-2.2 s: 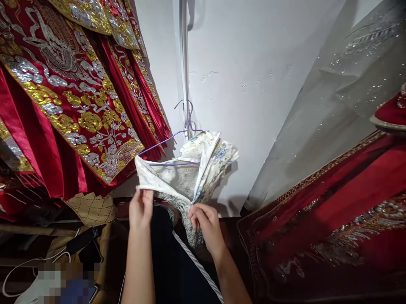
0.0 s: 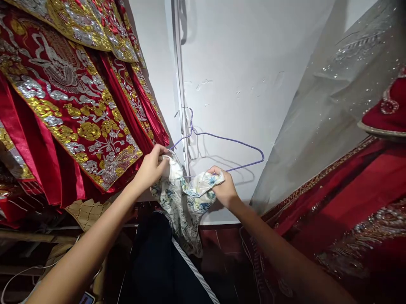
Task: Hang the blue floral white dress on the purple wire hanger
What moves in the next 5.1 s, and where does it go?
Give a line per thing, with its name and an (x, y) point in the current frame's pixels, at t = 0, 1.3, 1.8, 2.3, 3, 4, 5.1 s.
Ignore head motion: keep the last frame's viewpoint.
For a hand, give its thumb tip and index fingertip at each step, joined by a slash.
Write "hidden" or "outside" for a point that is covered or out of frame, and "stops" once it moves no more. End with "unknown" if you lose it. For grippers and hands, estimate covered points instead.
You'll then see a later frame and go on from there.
blue floral white dress: (184, 201) (191, 195) (204, 194) (155, 266) (186, 202) (187, 202) (187, 191)
purple wire hanger: (206, 148) (206, 148) (192, 129) (144, 179) (161, 144) (169, 144) (169, 144)
left hand: (166, 159)/(169, 155) (156, 144)/(158, 137) (155, 143)/(158, 139) (157, 195)/(158, 184) (138, 174)/(125, 160) (173, 192)/(176, 190) (192, 224)/(193, 223)

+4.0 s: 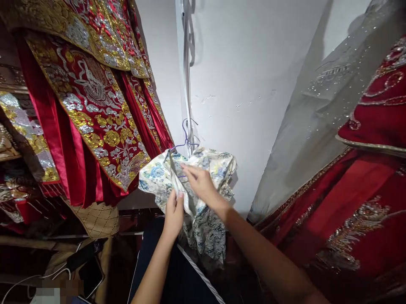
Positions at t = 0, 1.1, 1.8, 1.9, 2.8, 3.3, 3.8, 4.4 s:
blue floral white dress: (198, 203) (195, 195) (194, 199) (195, 199) (200, 210) (206, 251) (200, 214) (191, 200)
left hand: (185, 194)/(187, 192) (201, 226)/(202, 225) (184, 178)/(184, 169) (185, 173)/(187, 165) (190, 201)/(194, 205) (194, 216)/(206, 209) (183, 215)/(181, 217) (162, 183)/(156, 188)
right hand: (187, 171)/(179, 166) (197, 220)/(200, 233) (191, 169)/(189, 176) (191, 168)/(189, 175) (207, 207)/(199, 210) (201, 241)/(194, 236) (211, 165)/(199, 158) (219, 170)/(223, 175)

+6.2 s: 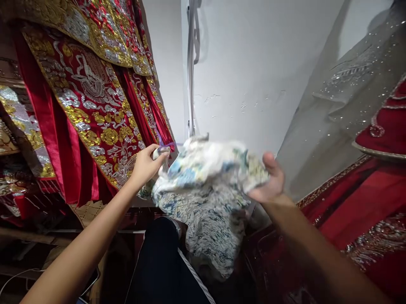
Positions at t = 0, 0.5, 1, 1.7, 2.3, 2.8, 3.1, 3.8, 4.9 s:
blue floral white dress: (206, 198) (172, 255) (197, 199) (184, 197) (196, 192) (196, 197) (200, 200) (195, 199) (203, 208)
purple wire hanger: (167, 148) (169, 212) (205, 140) (191, 152) stops
left hand: (168, 153)/(165, 153) (206, 188)/(212, 178) (177, 203)/(183, 201) (174, 229)/(170, 221) (197, 240)/(198, 233) (203, 239)/(202, 244) (191, 188)/(189, 173) (177, 163)/(178, 164) (186, 200)/(187, 206)

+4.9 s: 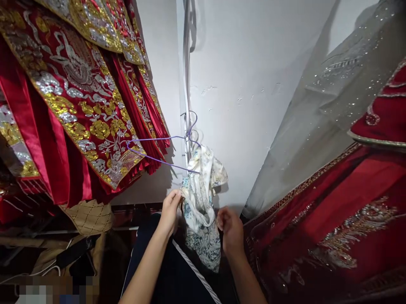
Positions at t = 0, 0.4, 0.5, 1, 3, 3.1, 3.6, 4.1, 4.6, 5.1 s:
blue floral white dress: (202, 203) (210, 249) (199, 254) (193, 243) (209, 199) (204, 203) (216, 198) (187, 246) (181, 209) (197, 200)
purple wire hanger: (178, 150) (178, 150) (178, 150) (178, 150) (178, 150) (178, 150) (199, 126) (177, 178) (135, 167) (179, 129)
left hand: (185, 196)/(186, 202) (204, 217)/(209, 220) (199, 210)/(206, 211) (178, 235)/(176, 244) (158, 142)/(157, 143) (164, 142)/(163, 144) (170, 150)/(172, 144) (180, 195)/(181, 188) (127, 162)/(132, 163) (144, 189)/(150, 181)
right hand: (224, 209)/(219, 218) (213, 204)/(197, 212) (208, 198)/(188, 206) (195, 220)/(191, 216) (232, 149)/(227, 160) (222, 150)/(217, 158) (233, 136)/(223, 137) (191, 197)/(186, 196) (211, 166)/(202, 170) (230, 143)/(231, 145)

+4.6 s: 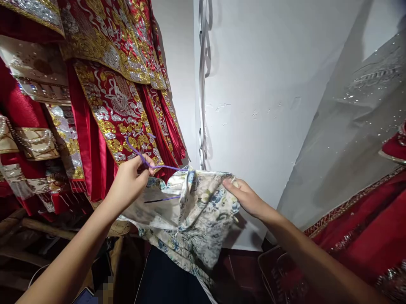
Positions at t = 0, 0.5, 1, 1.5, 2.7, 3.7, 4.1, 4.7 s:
blue floral white dress: (193, 218) (209, 212) (217, 215) (195, 203) (206, 205) (204, 206) (205, 207) (209, 207)
purple wire hanger: (155, 176) (193, 145) (198, 165) stops
left hand: (149, 171)/(153, 172) (162, 195)/(167, 188) (197, 196)/(197, 199) (190, 225)/(194, 225) (209, 248)/(213, 246) (209, 250)/(210, 258) (205, 239)/(206, 241) (189, 157)/(190, 161)
right hand: (223, 179)/(214, 182) (244, 157)/(245, 160) (260, 183)/(258, 175) (208, 227)/(201, 247) (204, 236)/(209, 238) (216, 203)/(217, 207) (206, 167)/(206, 169) (201, 190)/(203, 197)

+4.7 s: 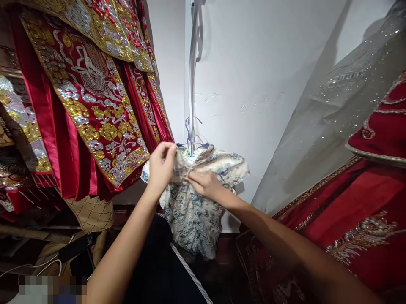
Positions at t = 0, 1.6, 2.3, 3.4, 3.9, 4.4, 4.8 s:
blue floral white dress: (195, 198) (200, 238) (181, 209) (209, 204) (209, 201) (210, 193) (166, 246)
purple wire hanger: (190, 144) (190, 144) (190, 144) (190, 144) (190, 144) (178, 134) (154, 214)
left hand: (176, 148)/(178, 152) (175, 227)/(165, 232) (150, 192)/(149, 198) (154, 160)/(155, 161) (159, 160)/(162, 161) (163, 150)/(159, 157) (174, 161)/(190, 169)
right hand: (189, 182)/(190, 189) (208, 203)/(204, 204) (212, 180)/(210, 182) (243, 157)/(222, 164) (277, 150)/(238, 147) (240, 134)/(215, 141) (186, 201)/(190, 164)

